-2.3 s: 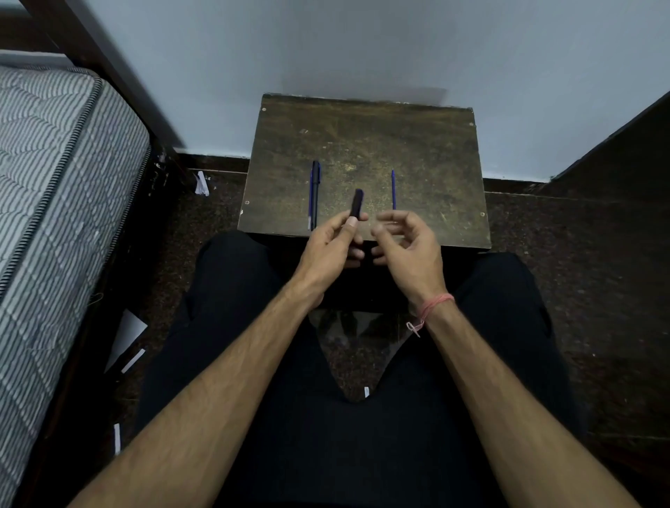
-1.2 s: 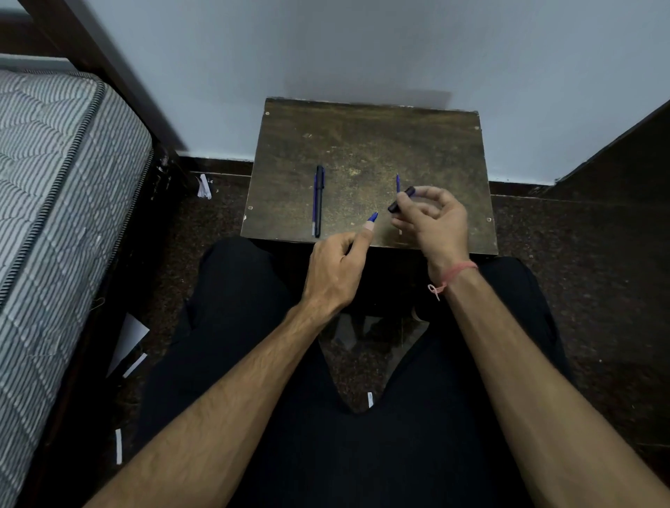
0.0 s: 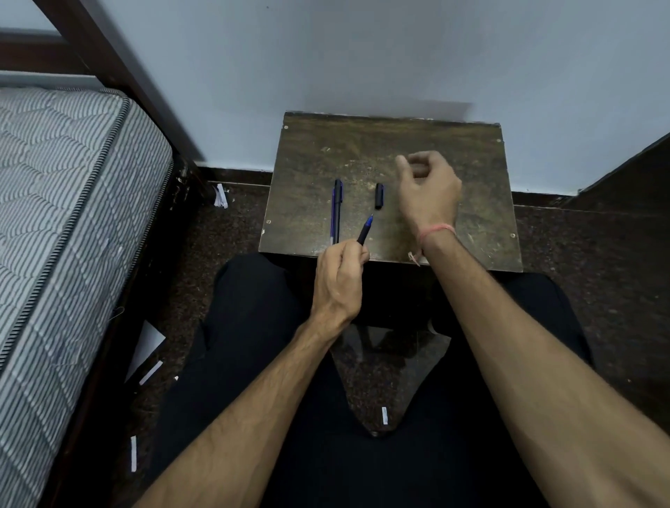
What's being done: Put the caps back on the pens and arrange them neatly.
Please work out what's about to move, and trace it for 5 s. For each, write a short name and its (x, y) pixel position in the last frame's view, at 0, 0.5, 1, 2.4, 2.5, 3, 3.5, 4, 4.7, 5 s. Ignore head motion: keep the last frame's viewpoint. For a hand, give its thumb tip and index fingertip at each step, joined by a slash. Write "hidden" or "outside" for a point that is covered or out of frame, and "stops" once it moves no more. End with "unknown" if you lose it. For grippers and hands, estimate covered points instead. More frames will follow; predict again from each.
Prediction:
black pen barrel: (358, 245) (394, 248) (405, 255) (394, 267) (393, 268) (396, 260) (386, 264) stops
black and blue pen tip section: (365, 228) (409, 229) (418, 230) (411, 229) (414, 227) (413, 229) (417, 220) (376, 219) stops
blue ink refill: hidden hidden hidden hidden hidden (405, 246) (397, 248) (368, 238) (383, 242) (398, 240)
left hand: (358, 244)/(360, 269) (395, 249)/(406, 260) (400, 247)/(411, 258) (398, 253)/(410, 264) (399, 254)/(413, 264) (397, 248)/(408, 256) (385, 257)/(402, 264) (360, 248)/(379, 255) (372, 246)/(392, 258) (378, 256)/(395, 268)
right hand: (401, 157)/(407, 161) (403, 229)/(404, 236) (418, 223)/(405, 231) (412, 228)/(410, 207) (404, 232)/(408, 213) (412, 239)/(409, 221) (415, 226)/(418, 213) (370, 223)/(379, 219) (380, 239)/(381, 249) (406, 229)/(405, 231)

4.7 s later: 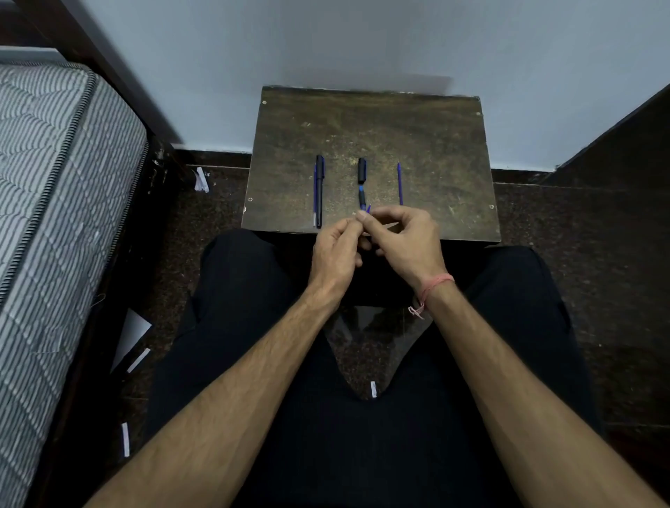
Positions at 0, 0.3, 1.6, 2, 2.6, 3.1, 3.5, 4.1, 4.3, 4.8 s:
black pen barrel: (367, 234) (366, 233) hidden hidden (361, 223) (365, 220) (367, 220) (382, 232) stops
blue ink refill: (365, 214) (380, 212) (302, 187) (310, 197) stops
blue ink refill: (400, 192) (400, 192) (400, 192) (409, 194) (421, 198) (416, 208) (408, 214) (430, 186) (429, 186) (407, 204)
left hand: (355, 219)/(374, 230) (361, 229)/(377, 240) (369, 230)/(372, 216) (356, 238)/(363, 227) (366, 231)/(361, 213) (370, 228)/(362, 210) (372, 229)/(365, 215) (385, 242)/(380, 225) stops
right hand: (362, 211)/(363, 222) (388, 201)/(387, 203) (319, 186)/(307, 186) (330, 163)/(335, 163) (423, 219)/(412, 224) (426, 229)/(413, 227) (423, 241)/(409, 223) (407, 210)/(405, 200) (401, 212)/(404, 202) (399, 214)/(399, 207)

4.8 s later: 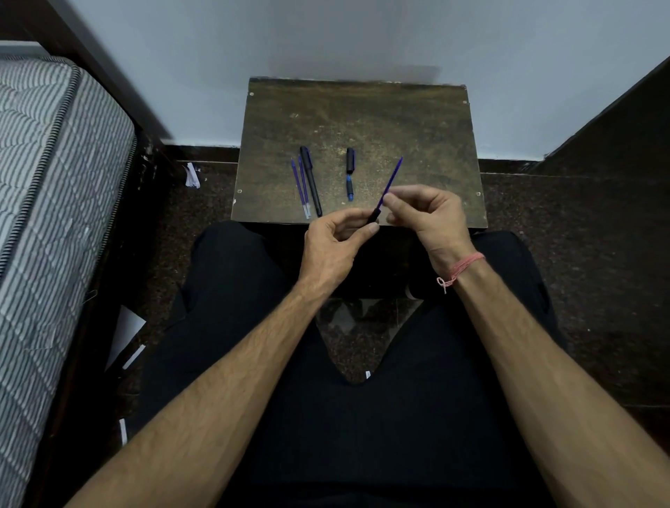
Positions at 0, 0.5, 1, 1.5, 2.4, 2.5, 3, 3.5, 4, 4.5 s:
black pen barrel: (372, 219) (372, 216) (357, 210) (352, 210) (377, 224) (376, 223) (369, 221) (368, 219) (366, 218) (375, 225)
black and blue pen tip section: (350, 188) (350, 188) (350, 188) (376, 196) (411, 181) (405, 182) (384, 193) (382, 193) (377, 192) (389, 204)
blue ink refill: (388, 186) (385, 196) (360, 189) (353, 190) (390, 204) (388, 205) hidden hidden hidden hidden
left hand: (373, 229)/(368, 213) (374, 228)/(370, 211) (361, 219)/(356, 209) (358, 216)/(349, 207) (380, 231)/(373, 218) (378, 231)/(373, 218) (370, 224)/(368, 213) (364, 222)/(373, 213) (363, 221)/(368, 209) (369, 228)/(372, 219)
right hand: (387, 201)/(387, 194) (381, 198)/(382, 195) (371, 196)/(361, 184) (384, 207)/(378, 204) (404, 190)/(397, 183) (400, 192)/(392, 187) (377, 206)/(372, 205) (379, 209)/(368, 208) (373, 209)/(366, 209) (373, 203)/(391, 205)

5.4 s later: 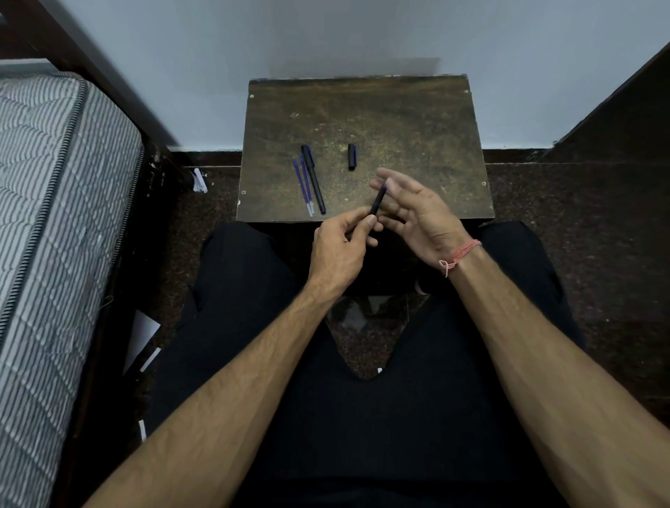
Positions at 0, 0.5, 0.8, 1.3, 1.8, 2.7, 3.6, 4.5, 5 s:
black pen barrel: (372, 215) (372, 215) (375, 215) (376, 212) (362, 214) (353, 202) (383, 222) (369, 211) (404, 183)
black pen cap with blue clip: (352, 157) (352, 157) (352, 157) (352, 157) (352, 157) (386, 202) (409, 188) (380, 182) (397, 160)
black and blue pen tip section: (382, 192) (384, 191) (383, 191) (390, 189) (376, 190) (356, 177) hidden hidden hidden
left hand: (367, 217)/(370, 207) (370, 217)/(373, 208) (371, 219)/(383, 217) (374, 216)/(382, 215) (363, 216)/(366, 224) (355, 203)/(357, 201) (379, 230)/(382, 224) (372, 215)/(371, 210) (320, 170)/(312, 176)
right hand: (386, 187)/(377, 179) (388, 192)/(379, 185) (385, 190)/(371, 185) (390, 185)/(378, 182) (367, 185)/(366, 190) (398, 210)/(388, 207) (407, 196)/(410, 177) (376, 203)/(374, 197) (405, 174)/(405, 167)

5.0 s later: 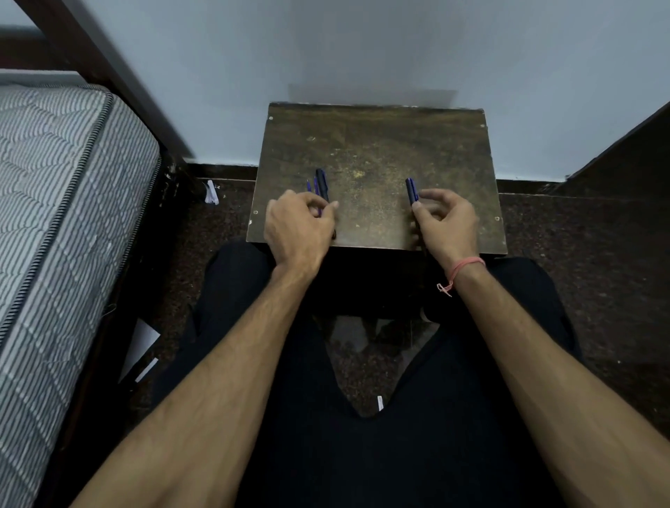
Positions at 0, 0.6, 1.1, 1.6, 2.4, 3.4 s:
blue ink refill: (310, 193) (310, 193) (310, 193) (310, 193) (315, 203) (338, 202)
capped black and blue pen: (326, 199) (378, 206) (407, 208) (411, 210) stops
blue ink refill: (320, 207) (320, 207) (320, 207) (320, 207) (319, 201) (340, 200)
left hand: (334, 197)/(326, 202) (381, 211)/(370, 217) (404, 212)/(397, 217) (409, 214)/(406, 212) (328, 191)/(318, 191) (337, 197)/(327, 196)
right hand: (418, 205)/(418, 197) (419, 200)/(419, 197) (421, 205)/(420, 202) (420, 206)/(419, 199) (400, 208)/(420, 194) (419, 200)/(434, 196)

